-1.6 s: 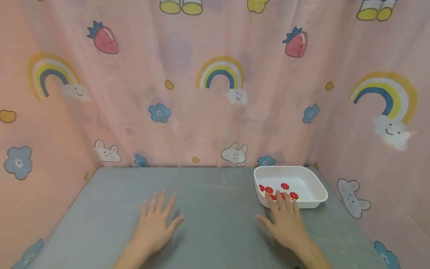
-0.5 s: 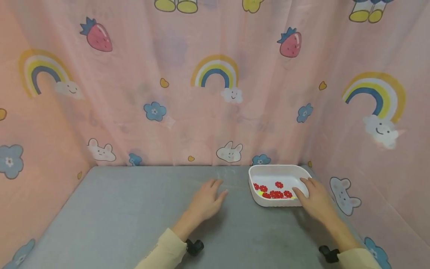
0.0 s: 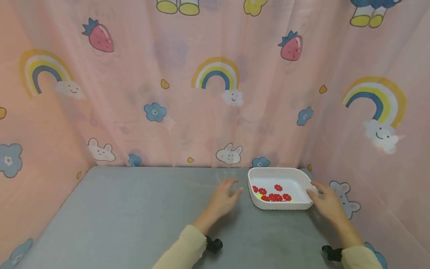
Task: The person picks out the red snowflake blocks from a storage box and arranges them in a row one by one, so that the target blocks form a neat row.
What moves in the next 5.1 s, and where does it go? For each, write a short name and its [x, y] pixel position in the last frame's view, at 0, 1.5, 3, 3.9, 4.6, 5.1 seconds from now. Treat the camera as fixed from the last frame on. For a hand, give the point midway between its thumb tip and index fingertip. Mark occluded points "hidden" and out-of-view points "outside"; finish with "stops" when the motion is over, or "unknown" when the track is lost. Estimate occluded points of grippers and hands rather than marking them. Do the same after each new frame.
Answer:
white plastic storage box: [282, 188] [271, 190] [207, 196] [175, 209] [165, 217] [163, 220]
left hand: [246, 183] [250, 185] [185, 196] [150, 210] [138, 218] [137, 220]
right hand: [314, 185] [305, 193] [244, 199] [216, 210] [211, 212] [207, 202]

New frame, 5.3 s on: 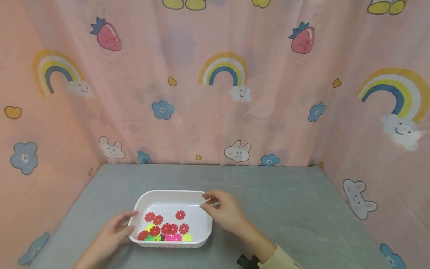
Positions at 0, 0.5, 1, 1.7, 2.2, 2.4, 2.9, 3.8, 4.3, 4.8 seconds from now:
red snowflake block: [165, 229] [165, 229] [165, 229] [165, 229] [162, 225] [162, 226] [164, 224] [198, 189] [214, 187] [219, 193]
left hand: [145, 217] [146, 216] [149, 208] stops
right hand: [208, 200] [193, 205] [184, 212] [172, 223] [172, 228] [173, 227] [172, 224] [206, 188] [222, 186] [226, 191]

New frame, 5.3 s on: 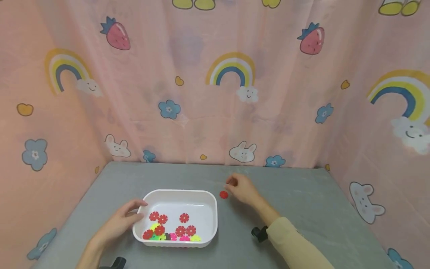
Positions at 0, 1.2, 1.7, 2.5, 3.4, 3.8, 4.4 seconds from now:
red snowflake block: [184, 217] [184, 217] [184, 217] [184, 217] [182, 216] [184, 209] [198, 197]
right hand: [231, 184] [205, 202] [196, 216] [189, 216] [188, 216] [190, 209] [205, 196]

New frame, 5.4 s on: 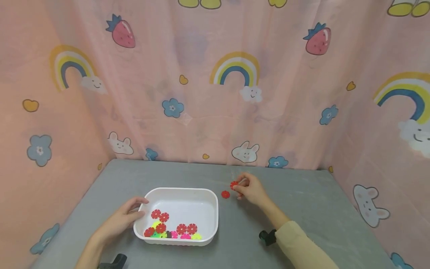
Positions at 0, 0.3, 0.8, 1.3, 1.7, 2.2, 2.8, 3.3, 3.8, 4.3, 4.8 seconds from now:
red snowflake block: [234, 185] [235, 192] [234, 194] stops
red snowflake block: [192, 228] [192, 228] [192, 228] [192, 228] [192, 228] [192, 228] [192, 228] [192, 228] [183, 228] [180, 227] [179, 229]
right hand: [240, 184] [242, 190] [241, 192] [240, 181] [228, 184] [207, 203] [198, 217] [195, 222] [189, 228] [186, 230] [186, 230]

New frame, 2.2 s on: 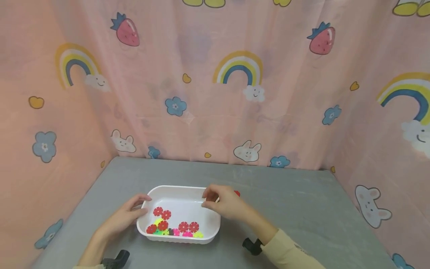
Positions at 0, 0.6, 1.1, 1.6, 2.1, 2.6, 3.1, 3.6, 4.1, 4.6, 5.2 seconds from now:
red snowflake block: [194, 226] [194, 226] [194, 226] [185, 226] [182, 225] [181, 227] [180, 222] [189, 207] [214, 195] [239, 189] [245, 193]
right hand: [209, 201] [200, 215] [197, 220] [191, 225] [188, 228] [188, 228] [187, 223] [198, 205] [222, 193] [245, 188] [252, 192]

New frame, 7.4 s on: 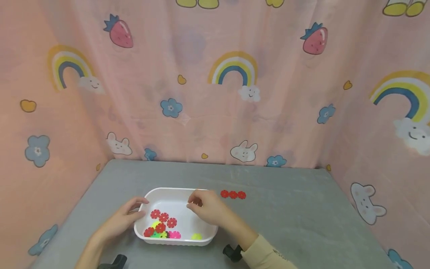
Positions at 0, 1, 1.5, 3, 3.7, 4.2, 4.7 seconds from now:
red snowflake block: [171, 223] [171, 223] [171, 223] [174, 213] [199, 202] [228, 190] [244, 190]
right hand: [194, 205] [178, 221] [179, 223] [183, 212] [206, 202] [234, 190] [250, 189]

